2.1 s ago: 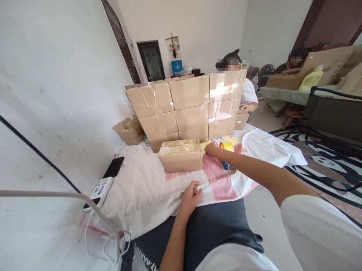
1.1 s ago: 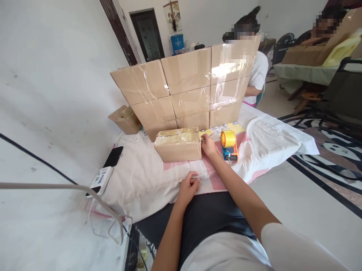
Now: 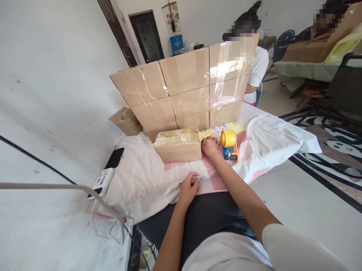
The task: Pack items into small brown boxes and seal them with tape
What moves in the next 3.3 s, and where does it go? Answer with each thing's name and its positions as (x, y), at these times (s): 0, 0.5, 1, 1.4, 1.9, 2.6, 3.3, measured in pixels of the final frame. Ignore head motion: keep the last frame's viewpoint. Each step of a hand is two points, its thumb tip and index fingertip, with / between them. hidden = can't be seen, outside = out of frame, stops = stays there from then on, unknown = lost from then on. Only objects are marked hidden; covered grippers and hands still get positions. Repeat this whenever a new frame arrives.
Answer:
small white sticker: hidden hidden hidden hidden hidden (235, 122) (208, 127)
right hand: (203, 144)/(202, 143) (204, 144)/(202, 144) (202, 133)/(199, 133) (204, 137)/(202, 136) (231, 117)/(229, 111) (237, 119)/(236, 124) (211, 127)/(206, 124)

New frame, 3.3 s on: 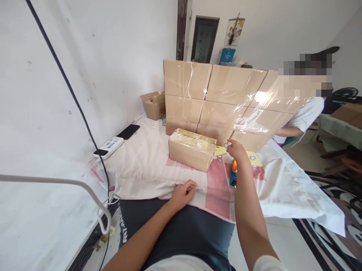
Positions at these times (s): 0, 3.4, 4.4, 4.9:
small taped brown box: (192, 150) (317, 190) hidden hidden
small white sticker: (226, 145) (313, 214) hidden hidden
left hand: (194, 189)/(197, 189) (273, 189)/(277, 186) (153, 126)/(151, 124) (147, 106)/(147, 108)
right hand: (230, 147)/(226, 142) (294, 216)/(320, 211) (189, 122)/(188, 127) (159, 121)/(164, 114)

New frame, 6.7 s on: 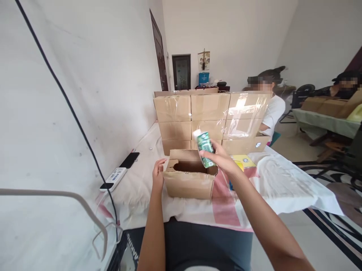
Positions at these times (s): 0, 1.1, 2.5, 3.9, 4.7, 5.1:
green bottle with white cap: (205, 148) (182, 182) hidden hidden hidden hidden
left hand: (163, 164)/(169, 161) (164, 177)/(170, 181) (169, 170)/(172, 169) (186, 181)/(188, 170) stops
right hand: (200, 152)/(200, 143) (190, 186)/(183, 181) (207, 170)/(211, 159) (204, 169)/(203, 163) (204, 170)/(203, 163) unknown

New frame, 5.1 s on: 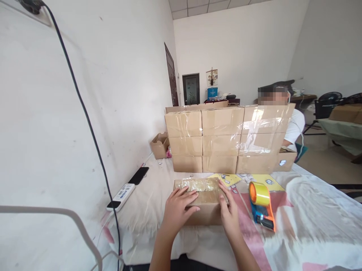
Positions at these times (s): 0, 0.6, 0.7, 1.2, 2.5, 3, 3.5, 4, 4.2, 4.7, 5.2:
small brown box with taped flaps: (199, 201) (198, 200) (198, 201) (199, 200) (195, 191) stops
orange and blue tape dispenser: (261, 204) (261, 204) (261, 204) (260, 195) (237, 203) (251, 208) (285, 201) (246, 192) stops
strip of clear tape: hidden hidden hidden hidden hidden (238, 237) (193, 240) (201, 230) (197, 221) (200, 180) (204, 188)
left hand: (199, 208)/(200, 194) (198, 208)/(199, 195) (198, 208)/(199, 196) (197, 206)/(198, 196) (238, 212)/(240, 218) (243, 240)/(240, 253) (190, 234)/(192, 237) (197, 234)/(197, 231) (198, 238)/(195, 228) (203, 209)/(199, 186) (207, 212)/(202, 191)

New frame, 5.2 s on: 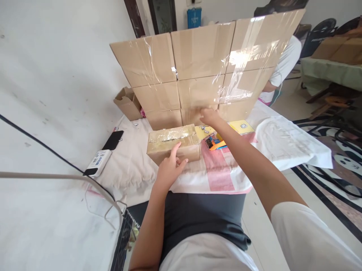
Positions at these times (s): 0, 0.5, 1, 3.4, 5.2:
small brown box with taped flaps: (174, 145) (174, 144) (174, 144) (306, 145) hidden
left hand: (186, 160)/(180, 143) (185, 161)/(180, 144) (185, 161)/(179, 144) (178, 166)/(177, 162) (122, 119)/(117, 118)
right hand: (200, 120)/(201, 117) (206, 135)/(203, 132) (206, 132)/(204, 129) (296, 161)/outside unknown

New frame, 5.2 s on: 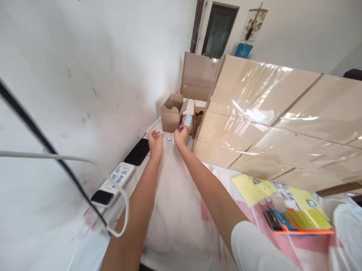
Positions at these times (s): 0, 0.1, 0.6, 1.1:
left hand: (162, 134)/(156, 130) (165, 127)/(157, 123) (163, 119)/(164, 117) (160, 119)/(163, 120)

